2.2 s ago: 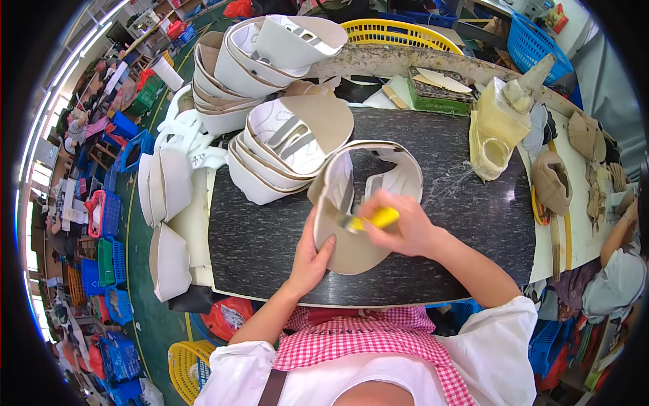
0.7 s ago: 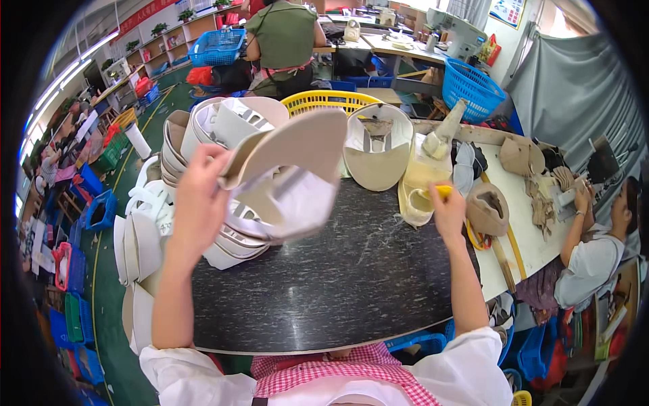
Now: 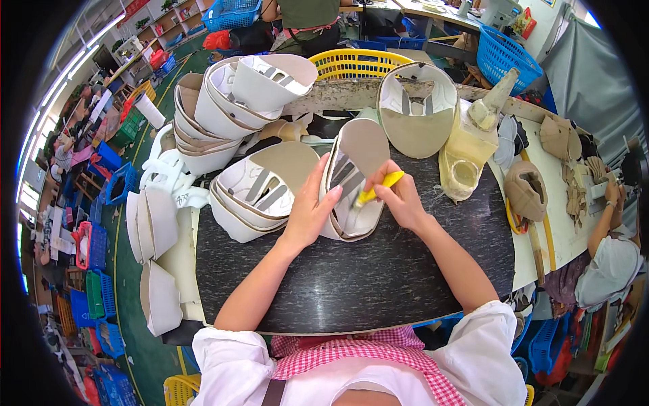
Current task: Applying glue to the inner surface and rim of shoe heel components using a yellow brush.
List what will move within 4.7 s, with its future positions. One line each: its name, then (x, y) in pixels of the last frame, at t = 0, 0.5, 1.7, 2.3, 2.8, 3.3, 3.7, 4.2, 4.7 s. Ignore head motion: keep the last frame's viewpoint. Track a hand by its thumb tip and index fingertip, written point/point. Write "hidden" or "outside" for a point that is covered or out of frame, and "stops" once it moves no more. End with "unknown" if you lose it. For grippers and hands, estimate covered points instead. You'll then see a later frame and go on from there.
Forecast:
yellow glue brush: (381, 186) (384, 176) (391, 175) (490, 189) (416, 174) (411, 199) (385, 227) (399, 215) (405, 244)
beige and white shoe upper: (355, 180) (357, 182) (360, 193) (361, 152) (386, 180) (379, 191) (384, 196) (376, 200) (378, 204)
left hand: (339, 189)/(325, 154) (342, 191)/(331, 157) (381, 184)/(363, 143) (356, 203)/(353, 152) (385, 203)/(383, 183) (386, 226)/(379, 203) (386, 232)/(381, 210) (367, 216)/(370, 199) (359, 216)/(368, 204)
right hand: (369, 191)/(369, 185) (378, 174)/(379, 172) (377, 177)/(376, 179) (486, 182)/(485, 182) (408, 176)/(411, 171) (401, 200)/(410, 189) (390, 227)/(396, 221) (398, 219)/(401, 202) (399, 253)/(398, 225)

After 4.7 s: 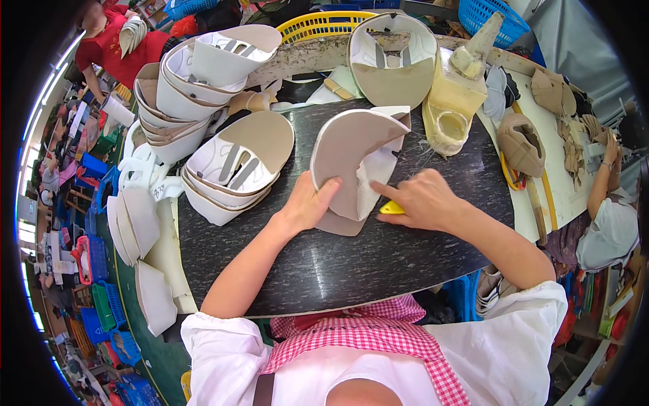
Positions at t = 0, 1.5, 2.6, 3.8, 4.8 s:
yellow glue brush: (392, 208) (388, 194) (329, 215) (479, 122) (448, 159)
beige and white shoe upper: (358, 167) (337, 186) (326, 201) (293, 61) (293, 61)
beige and white shoe upper: (240, 154) (240, 154) (240, 154) (240, 154) (331, 153)
left hand: (338, 183)/(347, 168) (314, 222)/(316, 207) (292, 248)/(285, 225) (226, 138)/(222, 106) (295, 148)/(300, 101)
right hand: (386, 218)/(383, 187) (377, 192)/(385, 187) (331, 214)/(332, 213) (483, 113)/(479, 119) (458, 138)/(447, 144)

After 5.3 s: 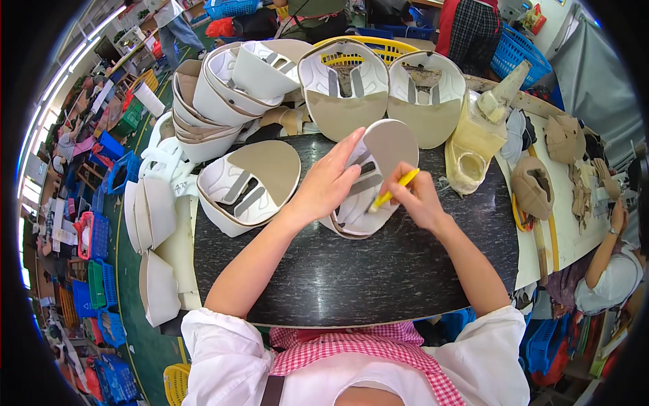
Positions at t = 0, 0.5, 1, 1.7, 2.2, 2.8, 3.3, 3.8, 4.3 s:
yellow glue brush: (396, 188) (419, 198) (414, 198) (493, 175) (480, 178) (391, 225) (493, 172) (408, 202) (490, 177)
beige and white shoe upper: (370, 180) (374, 181) (369, 193) (362, 163) (364, 179) (351, 204) (343, 183) (362, 212) (349, 218)
left hand: (354, 170)/(360, 129) (371, 168)/(369, 130) (403, 164)/(392, 139) (345, 206)/(340, 154) (352, 198)/(351, 171) (342, 233)/(331, 201) (348, 243)/(347, 211) (348, 263)/(340, 226) (321, 263)/(320, 245)
right hand: (387, 184)/(387, 184) (417, 184)/(419, 192) (411, 192)/(408, 197) (489, 171)/(487, 173) (492, 159)/(486, 174) (383, 228)/(384, 219) (491, 168)/(490, 170) (401, 202)/(406, 202) (488, 169)/(487, 168)

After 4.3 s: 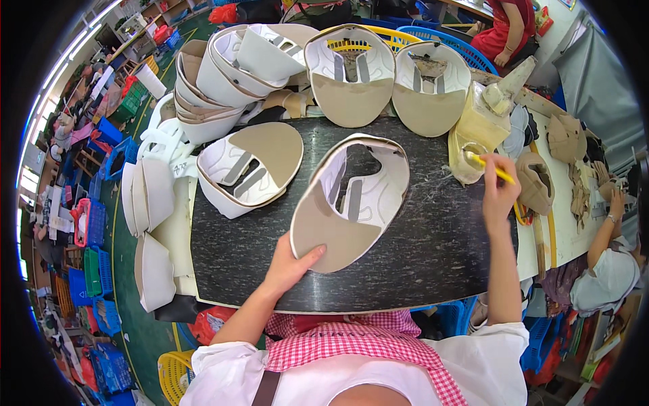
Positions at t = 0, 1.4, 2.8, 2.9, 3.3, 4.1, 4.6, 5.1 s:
yellow glue brush: (491, 167) (462, 198) (409, 200) (391, 190) (409, 228) (359, 234) (508, 182) (456, 187)
beige and white shoe upper: (350, 203) (161, 136) (160, 124) stops
beige and white shoe upper: (249, 167) (249, 167) (379, 190) (380, 189) (384, 194) (371, 193) (377, 173) (393, 167)
left hand: (321, 247)/(320, 230) (151, 171)/(137, 154) (349, 191)/(351, 149) (349, 193)/(352, 150) (341, 222)/(361, 169) (337, 197)/(342, 166) (363, 148)/(365, 122) (382, 201)/(382, 144)
right hand: (489, 159)/(487, 159) (472, 185)/(463, 191) (398, 199)/(398, 195) (391, 193)/(391, 193) (400, 227)/(403, 225) (359, 229)/(361, 219) (493, 173)/(488, 174) (460, 176)/(456, 179)

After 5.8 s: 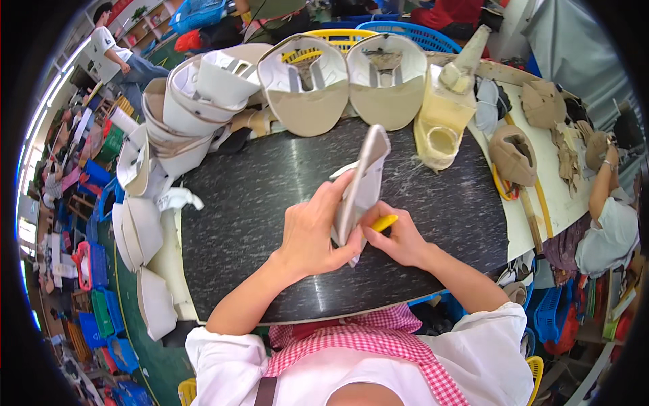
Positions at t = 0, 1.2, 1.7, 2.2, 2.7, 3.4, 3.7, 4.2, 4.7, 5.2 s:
yellow glue brush: (382, 223) (373, 177) (355, 209) (330, 201) (431, 183) (248, 79) (311, 189) (448, 137) (377, 184) (367, 159)
beige and white shoe upper: (360, 193) (336, 192) (322, 203) (322, 193) (127, 117) (131, 156) stops
beige and white shoe upper: (229, 75) (229, 75) (229, 75) (229, 75) (229, 75) (214, 67) (242, 150) (314, 176) (339, 178) (335, 178)
left hand: (356, 232)/(350, 179) (295, 240)/(280, 189) (291, 245)/(282, 221) (294, 237)/(290, 214) (112, 162)/(107, 155) (191, 208)/(174, 187) (219, 183)/(216, 152) (303, 172)/(300, 138) (327, 169)/(326, 136) (328, 156)/(322, 136)
right hand: (365, 233)/(367, 226) (364, 179)/(370, 175) (348, 209)/(350, 205) (323, 201)/(333, 200) (433, 171)/(431, 169) (232, 65)/(233, 65) (288, 201)/(289, 192) (444, 133)/(453, 138) (374, 187)/(375, 182) (363, 157)/(368, 158)

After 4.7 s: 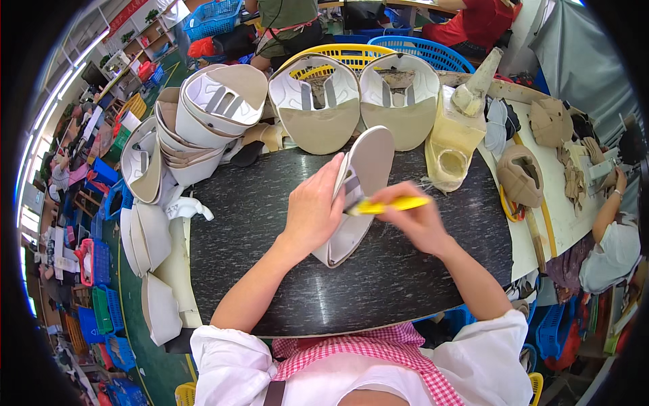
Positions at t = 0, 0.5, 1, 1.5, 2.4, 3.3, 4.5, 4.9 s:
yellow glue brush: (389, 205) (379, 178) (387, 202) (380, 240) (397, 205) (472, 167) (433, 189) (361, 220)
beige and white shoe upper: (352, 198) (348, 196) (350, 196) (349, 198) (362, 184) (354, 192) (353, 214) (341, 226)
left hand: (341, 188)/(341, 155) (342, 175)/(337, 154) (342, 179)/(335, 153) (373, 161)/(358, 150) (350, 207)/(352, 172) (351, 248)/(344, 211) (335, 250)/(331, 218) (309, 269)/(300, 243)
right hand: (386, 208)/(387, 203) (376, 176)/(380, 178) (374, 204)/(377, 204) (372, 240)/(380, 239) (391, 202)/(393, 206) (468, 164)/(468, 167) (435, 179)/(430, 185) (355, 224)/(359, 217)

